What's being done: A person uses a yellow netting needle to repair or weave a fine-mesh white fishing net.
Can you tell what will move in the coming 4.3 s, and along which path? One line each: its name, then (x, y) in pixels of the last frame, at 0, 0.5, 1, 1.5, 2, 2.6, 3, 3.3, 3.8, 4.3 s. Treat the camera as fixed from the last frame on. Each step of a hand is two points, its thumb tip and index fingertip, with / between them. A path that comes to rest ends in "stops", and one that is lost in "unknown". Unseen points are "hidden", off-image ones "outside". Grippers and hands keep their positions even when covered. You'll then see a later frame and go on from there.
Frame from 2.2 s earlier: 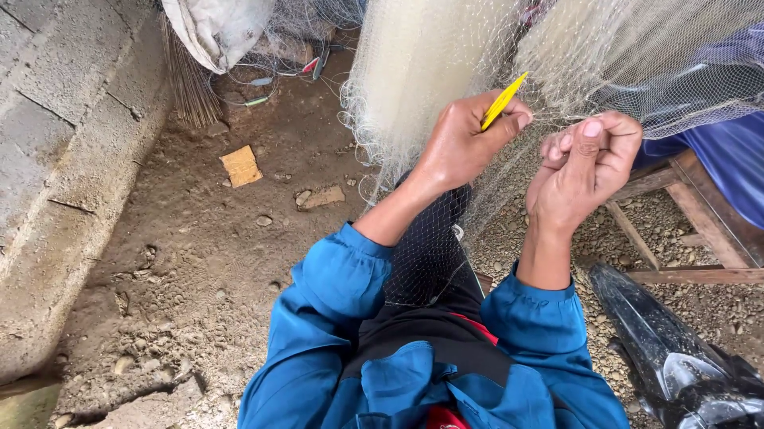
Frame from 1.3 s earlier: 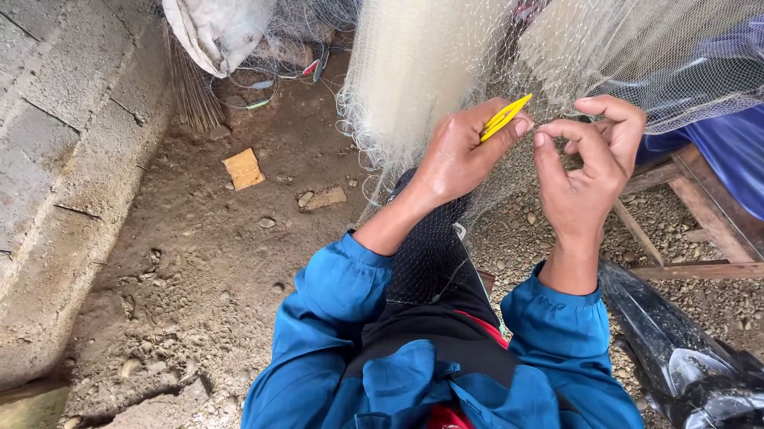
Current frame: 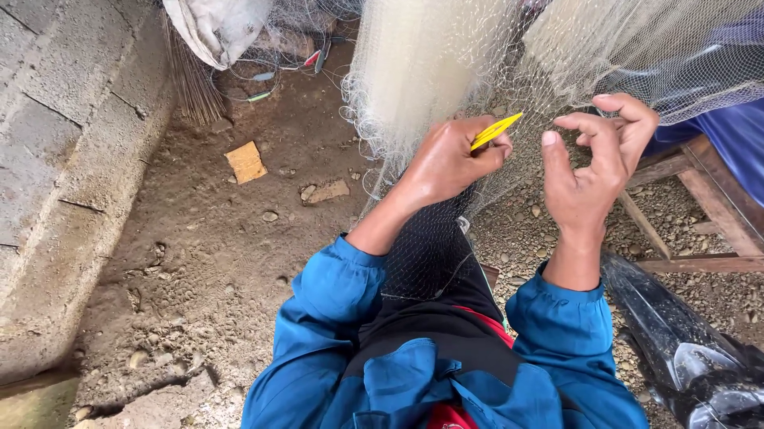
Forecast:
yellow netting needle: (495, 131) (493, 130) (485, 126) (523, 122) (519, 108) (514, 117) (516, 117) (516, 122) (552, 132) (538, 130)
white fine-mesh fishing net: (454, 77) (451, 78) (457, 75) (468, 78) (469, 73) (470, 75) (478, 74) (496, 65) (522, 52) (516, 49)
left hand: (496, 152)/(503, 159) (508, 145)/(512, 149) (512, 132)/(519, 130) (544, 130)/(550, 124) (539, 129)/(545, 128) (534, 131)/(541, 130) (537, 129)/(545, 121) (551, 128)/(548, 93) (555, 134)/(568, 117) (549, 126)/(563, 115)
right hand: (554, 128)/(557, 123) (540, 122)/(536, 131) (578, 128)/(569, 128) (577, 134)/(571, 132) (565, 130)/(550, 131) (556, 128)/(557, 112) (549, 119)/(553, 110) (572, 116)/(573, 112) (584, 113)/(586, 108) (608, 100)/(634, 63)

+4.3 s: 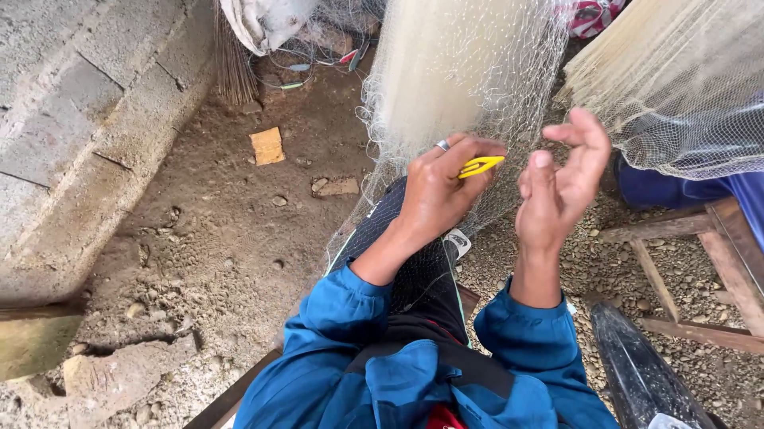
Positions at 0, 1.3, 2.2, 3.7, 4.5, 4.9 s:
yellow netting needle: (480, 166) (431, 135) (427, 127) (424, 132) (425, 132) (432, 134)
white fine-mesh fishing net: (466, 83) (420, 55) stops
left hand: (493, 164)/(504, 155) (450, 137)/(449, 127) (450, 128)/(451, 122) stops
right hand: (544, 148)/(579, 116) (475, 129)/(475, 130) (476, 129)/(475, 129) (464, 129)/(461, 127) stops

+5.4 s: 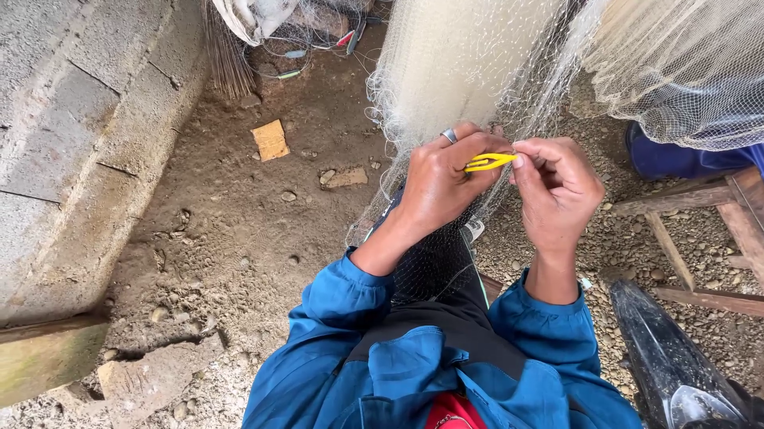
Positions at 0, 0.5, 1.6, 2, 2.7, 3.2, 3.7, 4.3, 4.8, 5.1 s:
yellow netting needle: (488, 161) (487, 159) (499, 153) (489, 145) (493, 147) (502, 144) (488, 120) (487, 120) (473, 136) (462, 137)
left hand: (498, 158)/(504, 153) (501, 156)/(507, 151) (511, 150)/(510, 148) (510, 144)/(513, 142) (508, 144)/(513, 135) (510, 143)/(516, 145) (518, 140)/(527, 138) (520, 147)/(522, 141) (513, 133)/(519, 130) (502, 140)/(505, 137)
right hand: (517, 150)/(518, 144) (524, 143)/(524, 146) (524, 144)/(526, 145) (527, 146)/(532, 144) (525, 148)/(540, 134) (523, 155)/(538, 138) (527, 157)/(556, 146) (525, 149)/(533, 149) (528, 137)/(528, 139) (531, 133)/(527, 138)

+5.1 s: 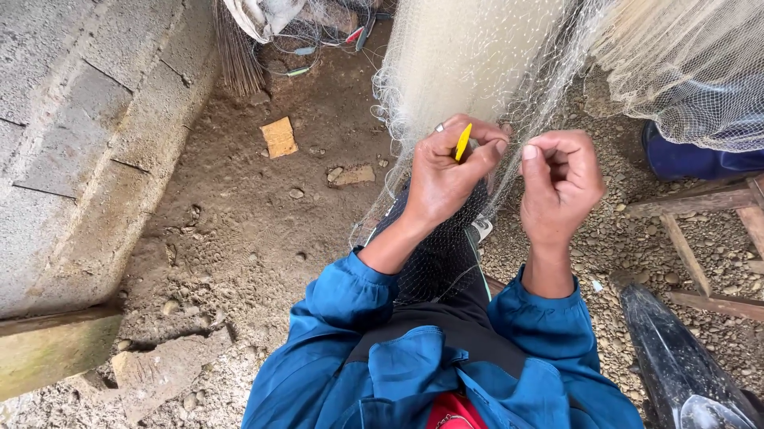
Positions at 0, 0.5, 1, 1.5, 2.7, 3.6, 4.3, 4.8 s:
yellow netting needle: (463, 142) (463, 131) (472, 130) (472, 128) (393, 148) (498, 129) (518, 118) (508, 128)
white fine-mesh fishing net: (480, 72) (478, 73) (481, 74) (482, 77) (491, 83) (490, 78) (490, 80) (484, 81)
left hand: (504, 145)/(507, 142) (502, 146)/(503, 143) (506, 149)/(506, 145) (509, 151)/(510, 146) (447, 131)/(467, 121) (516, 135)/(524, 113) (541, 138)/(542, 146) (538, 146)/(540, 154)
right hand: (535, 138)/(531, 143) (538, 150)/(528, 143) (525, 148)/(528, 137) (528, 144)/(527, 143) (559, 141)/(556, 135) (557, 133)/(562, 132) (579, 139)/(580, 138) (551, 148)/(558, 131)

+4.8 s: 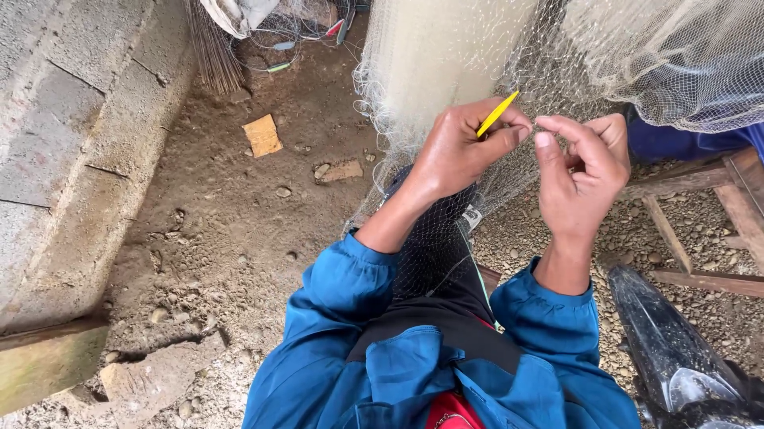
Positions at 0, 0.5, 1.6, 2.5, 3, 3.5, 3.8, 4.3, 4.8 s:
yellow netting needle: (497, 114) (491, 122) (473, 135) (508, 133) (521, 180) (378, 284) (443, 252) (516, 143) (493, 148)
white fine-mesh fishing net: (470, 67) (472, 70) (477, 68) (478, 67) (479, 64) (477, 72) stops
left hand: (527, 131)/(529, 139) (518, 131)/(524, 134) (486, 135)/(505, 120) (506, 142)/(521, 112) (519, 185)/(536, 165) (399, 264)/(423, 268) (435, 250)/(475, 220) (542, 147)/(548, 117) (505, 146)/(519, 141)
right hand: (540, 132)/(546, 116) (545, 126)/(547, 127) (549, 129)/(552, 124) (541, 131)/(547, 130) (535, 136)/(537, 131) (542, 128)/(546, 125) (544, 134)/(549, 132) (553, 141)/(558, 139) (538, 131)/(542, 128)

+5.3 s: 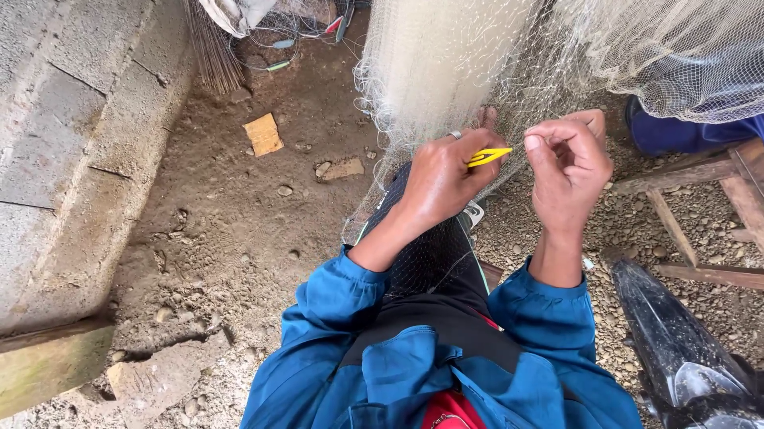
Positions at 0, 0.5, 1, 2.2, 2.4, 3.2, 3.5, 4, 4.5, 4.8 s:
yellow netting needle: (487, 156) (452, 179) (473, 143) (447, 172) (441, 176) (515, 191) (567, 169) (645, 63) (681, 43) (702, 30)
white fine-mesh fishing net: (470, 76) (469, 77) (465, 78) (451, 72) (445, 81) (513, 126) (515, 175) (475, 55) (481, 46) (483, 31)
left hand: (494, 156)/(504, 150) (493, 167)/(502, 149) (482, 147)/(486, 133) (476, 172)/(477, 167) (471, 178)/(474, 177) (472, 228)/(510, 132) (621, 188)/(655, 185) (613, 150)/(599, 142) (610, 145)/(583, 140) (629, 151)/(606, 127)
right hand: (529, 127)/(528, 128) (537, 122)/(535, 122) (530, 116)/(530, 118) (537, 149)/(560, 121) (501, 122)/(495, 107) (588, 166)/(586, 163) (598, 166)/(595, 166) stops

